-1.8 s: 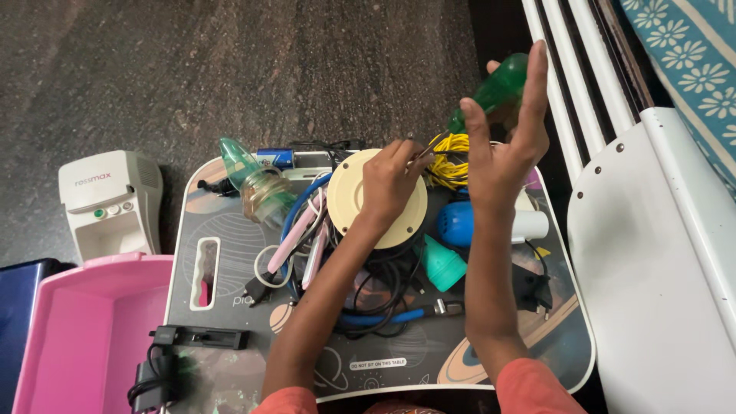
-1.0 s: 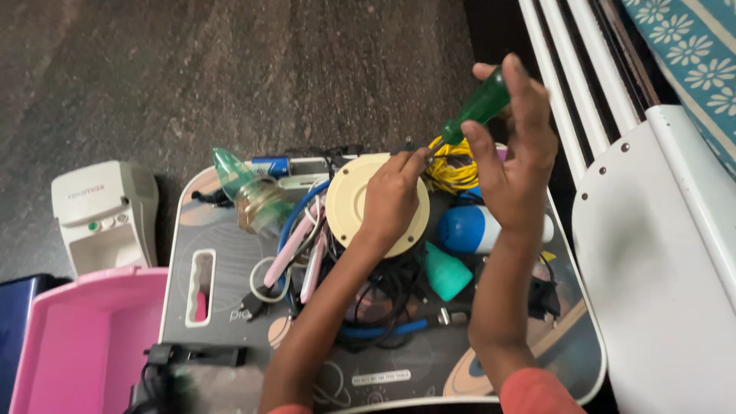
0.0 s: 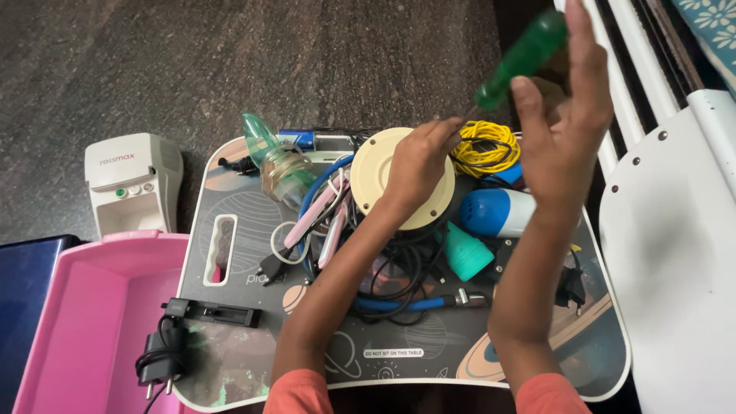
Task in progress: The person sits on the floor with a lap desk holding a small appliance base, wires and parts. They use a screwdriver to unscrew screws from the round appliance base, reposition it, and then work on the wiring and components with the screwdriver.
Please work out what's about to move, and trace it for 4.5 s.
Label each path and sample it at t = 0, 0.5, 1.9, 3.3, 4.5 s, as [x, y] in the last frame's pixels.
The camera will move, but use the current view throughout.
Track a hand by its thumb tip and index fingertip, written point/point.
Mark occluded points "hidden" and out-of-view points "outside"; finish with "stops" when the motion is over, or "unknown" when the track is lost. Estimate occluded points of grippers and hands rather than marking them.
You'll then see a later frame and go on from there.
green-handled screwdriver: [497, 87] [488, 91] [521, 108] [518, 105] [527, 120]
left hand: [457, 137]/[460, 120] [455, 142]/[462, 120] [448, 147]/[469, 120] [457, 147]/[474, 125] [451, 155]/[460, 141]
right hand: [512, 78]/[571, 21] [510, 99]/[551, 31] [492, 106]/[569, 62] [502, 104]/[580, 51] [550, 138]/[606, 87]

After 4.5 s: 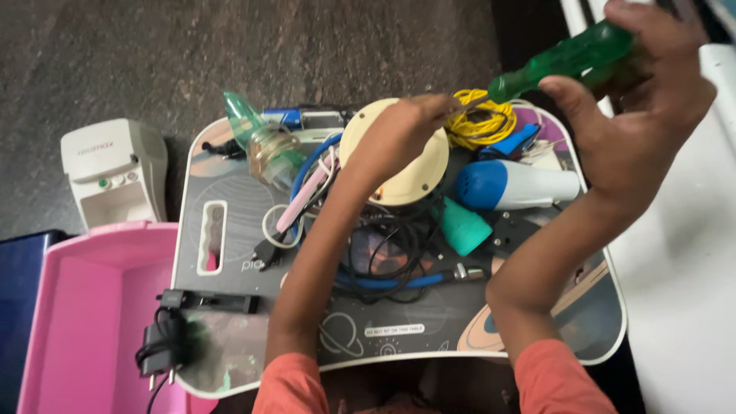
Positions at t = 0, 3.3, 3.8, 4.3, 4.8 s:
green-handled screwdriver: [523, 80] hidden [485, 130] [484, 131] [518, 197]
round cream appliance base: [394, 152] [409, 175] [404, 162] [403, 159] [393, 155]
left hand: [444, 124]/[453, 108] [431, 170]/[428, 163] [444, 166]/[431, 150] [432, 165]/[431, 143] [461, 183]/[466, 176]
right hand: [547, 99]/[609, 40] [560, 159]/[566, 160] [547, 134]/[553, 141] [541, 128]/[545, 124] [560, 271]/[625, 254]

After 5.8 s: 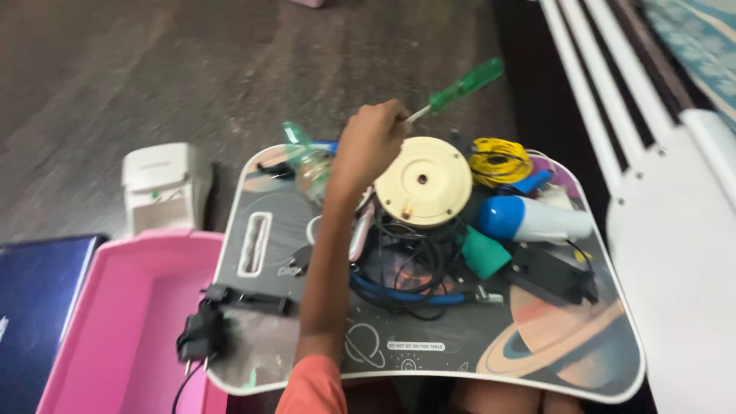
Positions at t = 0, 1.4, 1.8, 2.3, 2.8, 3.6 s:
green-handled screwdriver: [446, 98] [505, 144] [528, 194] [562, 196] [523, 224] [460, 328]
round cream appliance base: [422, 181] [422, 181] [422, 181] [409, 192] [420, 188] [404, 164]
left hand: [404, 125]/[406, 119] [475, 168]/[486, 150] [470, 194]/[481, 182] [404, 189]/[373, 168] [413, 178]/[395, 163] [398, 156]/[382, 131]
right hand: [560, 297]/[575, 291] [442, 212]/[458, 186] [485, 182]/[473, 164] [523, 193]/[523, 182] [541, 212]/[502, 194] [455, 340]/[460, 314]

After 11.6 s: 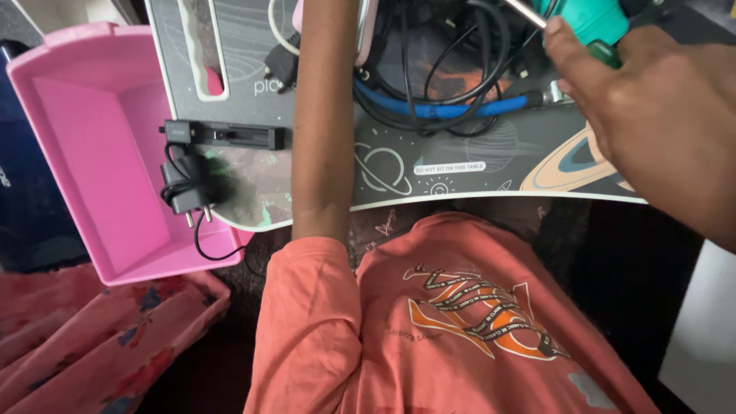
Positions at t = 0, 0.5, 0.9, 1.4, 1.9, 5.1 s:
green-handled screwdriver: [581, 44] outside outside outside outside hidden
right hand: [580, 95]/[554, 32] outside [561, 8]/outside outside outside unknown

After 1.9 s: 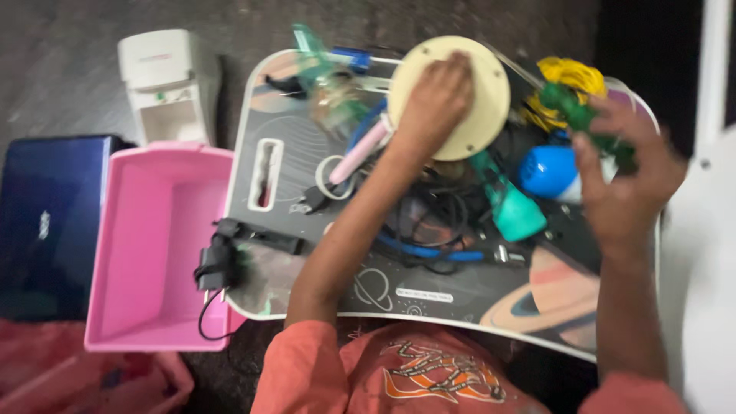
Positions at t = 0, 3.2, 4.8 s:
round cream appliance base: [449, 99] [263, 150] [263, 150]

